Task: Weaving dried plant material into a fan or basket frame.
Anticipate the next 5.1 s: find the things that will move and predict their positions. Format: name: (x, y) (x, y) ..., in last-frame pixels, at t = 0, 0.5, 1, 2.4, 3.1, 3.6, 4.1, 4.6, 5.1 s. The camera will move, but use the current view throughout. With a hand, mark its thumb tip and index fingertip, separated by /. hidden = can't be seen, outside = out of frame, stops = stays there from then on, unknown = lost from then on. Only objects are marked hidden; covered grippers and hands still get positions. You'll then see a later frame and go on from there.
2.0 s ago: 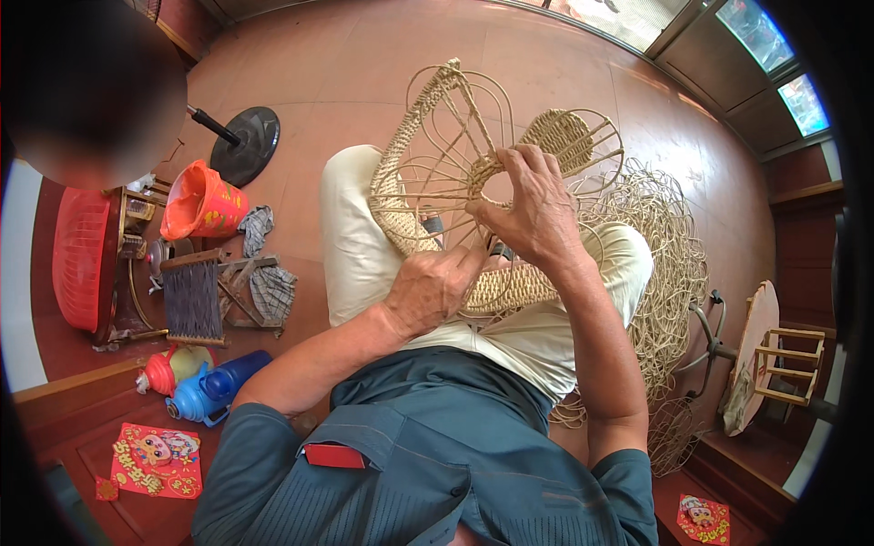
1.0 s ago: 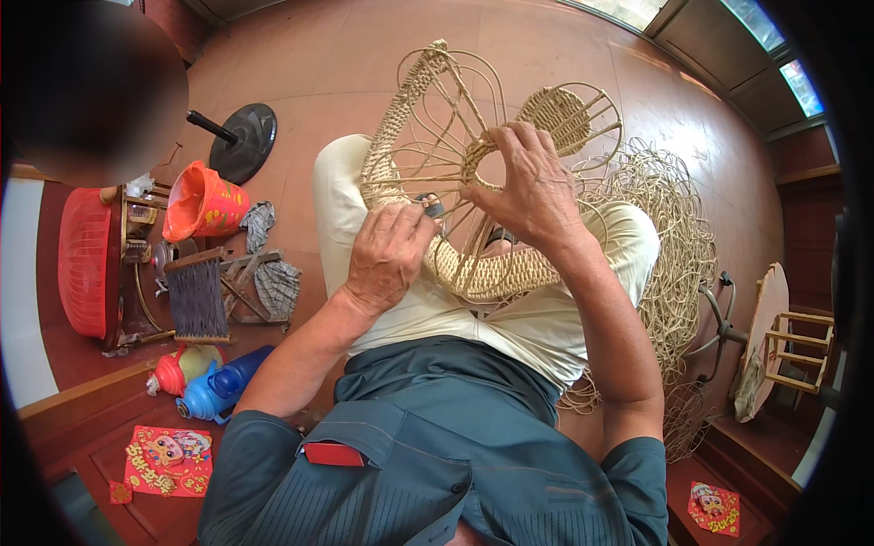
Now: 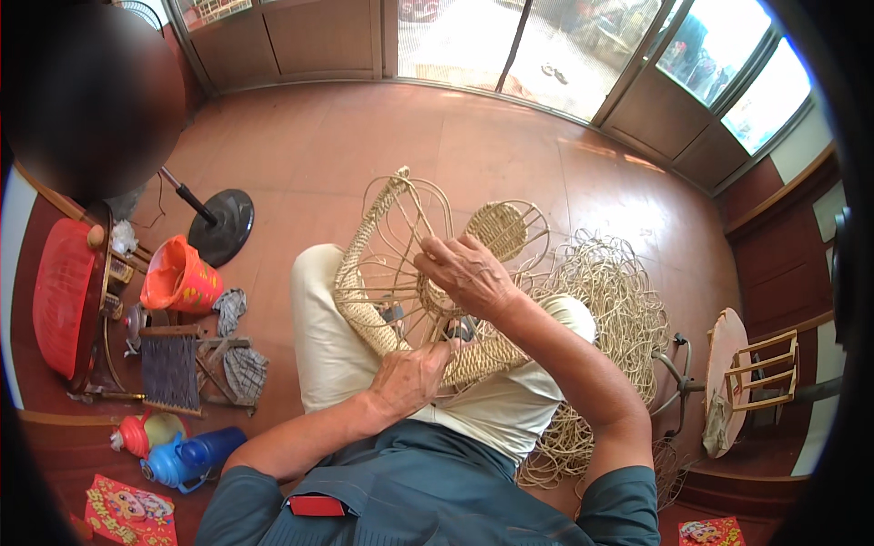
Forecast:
partly woven wire basket frame: (437, 280) (492, 232) (520, 234) (451, 299) (447, 295) (438, 289) (440, 288) (442, 278) (439, 279)
tan weaving cord strand: (440, 328) (407, 285) (342, 316) (437, 256) (425, 258) (430, 235) (500, 198) (505, 214) (490, 213)
left hand: (440, 360)/(441, 359) (366, 323)/(362, 318) (233, 350)/(227, 345) (393, 229)/(416, 204) (393, 218)/(409, 187) (416, 171)/(421, 169) (527, 148)/(515, 157) (459, 265)/(478, 213) (465, 257)/(476, 208)
right hand: (439, 274)/(422, 262) (527, 207)/(524, 184) (549, 221)/(556, 196) (436, 324)/(442, 303) (481, 312)/(489, 286) (449, 320)/(466, 279) (435, 321)/(466, 276) (442, 315)/(460, 276) (446, 311)/(458, 276)

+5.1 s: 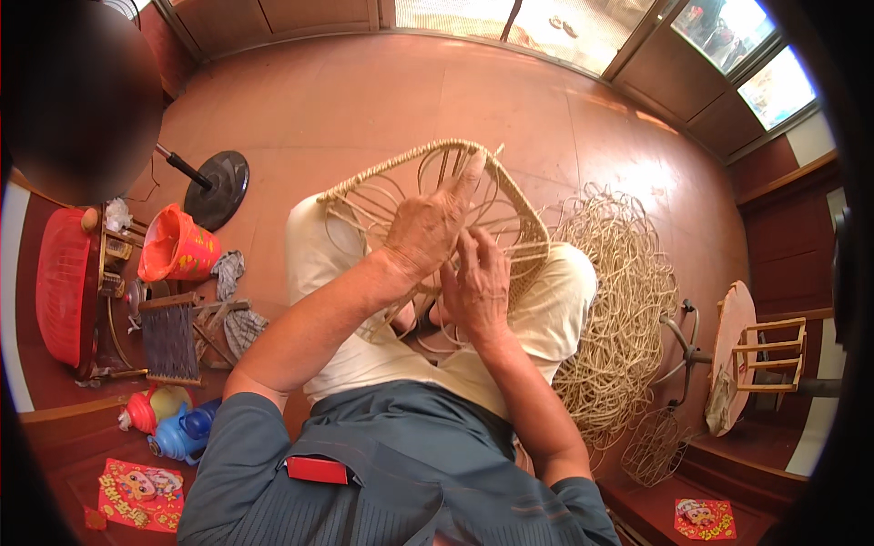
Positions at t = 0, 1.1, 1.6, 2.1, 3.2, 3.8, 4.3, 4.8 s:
tan weaving cord strand: (492, 158) (438, 157) (441, 179) (383, 232) (318, 135) (318, 129) (351, 237) (358, 204)
left hand: (465, 206)/(476, 153) (412, 135)/(420, 147) (428, 184)/(416, 185) (350, 240)/(347, 234) (364, 206)/(374, 199) (369, 219)/(374, 211) (377, 293)/(382, 285) (352, 253)/(363, 241)
right hand: (445, 263)/(458, 226) (442, 251)/(434, 213) (443, 250)/(434, 215) (425, 232)/(435, 220) (417, 224)/(437, 223) (416, 225)/(437, 224) (412, 242)/(434, 213) (405, 245)/(432, 218)

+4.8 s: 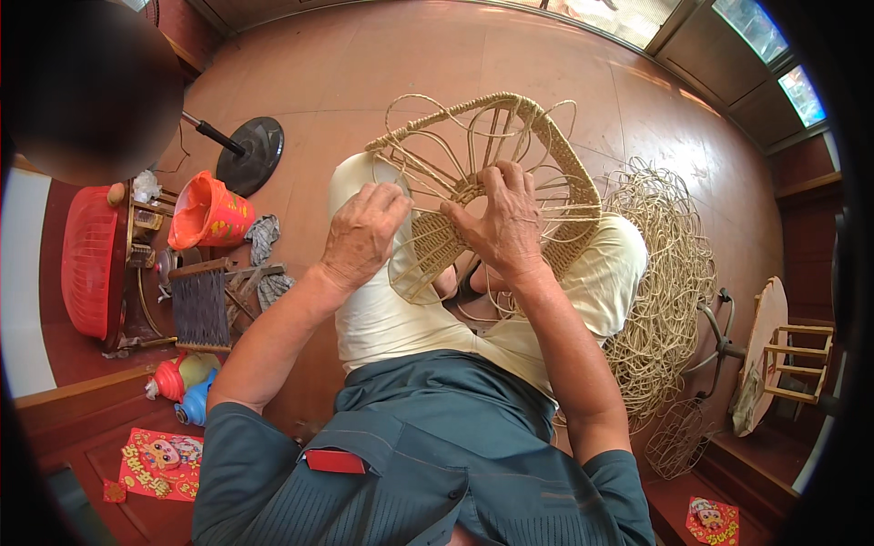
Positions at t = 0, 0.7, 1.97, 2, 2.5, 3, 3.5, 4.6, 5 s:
tan weaving cord strand: (402, 164) (404, 212) (390, 215) (391, 215) (390, 215) (468, 265) (444, 283) (459, 274) (459, 274)
left hand: (394, 215)/(406, 202) (431, 277)/(437, 266) (421, 280)/(410, 270) (421, 279)/(410, 270) (410, 274)/(407, 272) (477, 290)/(480, 289) (434, 287)/(433, 279) (431, 287)/(429, 286) (424, 291)/(423, 290)
right hand: (450, 208)/(480, 181) (451, 215)/(479, 180) (457, 223)/(483, 180) (457, 223)/(483, 179) (457, 223)/(484, 178) (465, 235)/(483, 175) stops

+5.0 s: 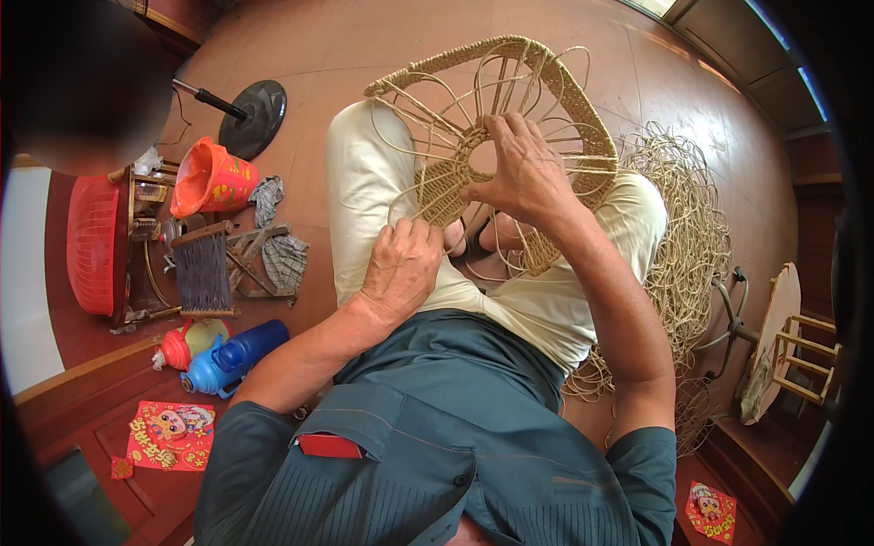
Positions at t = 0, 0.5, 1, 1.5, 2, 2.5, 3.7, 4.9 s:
partly woven wire basket frame: (488, 147) (491, 150) (490, 151) (500, 146) (547, 86) (570, 84) (528, 139) (510, 137)
tan weaving cord strand: (464, 229) (498, 216) (496, 209) (509, 211) (492, 129) (441, 113) (331, 104) (339, 163)
left hand: (428, 247)/(426, 246) (523, 249)/(519, 240) (536, 242)/(534, 241) (528, 261)/(526, 258) (463, 180)/(462, 161) (404, 102)/(394, 72) (363, 128)/(350, 115) (283, 187)/(280, 209)
right hand: (470, 191)/(488, 118) (486, 187)/(493, 120) (509, 163)/(491, 111) (485, 154)/(476, 137) (578, 79)/(586, 28) (584, 84)/(620, 24) (553, 134)/(566, 123) (545, 132)/(555, 116)

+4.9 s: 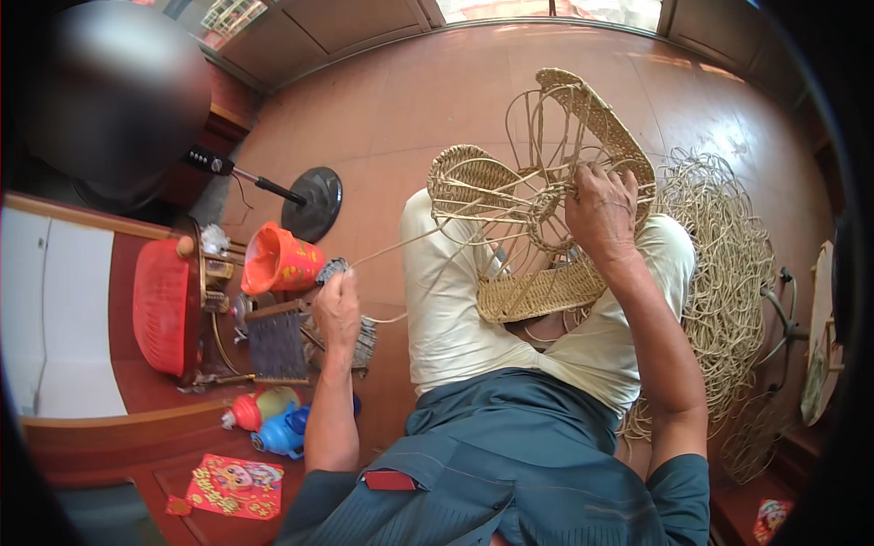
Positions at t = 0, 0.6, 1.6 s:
tan weaving cord strand: (396, 247) (432, 253) (526, 280)
left hand: (348, 271)/(347, 290) (412, 255)/(412, 248) (516, 313)/(525, 299)
right hand: (570, 194)/(576, 177) (569, 196)/(568, 171) (567, 206)/(555, 170)

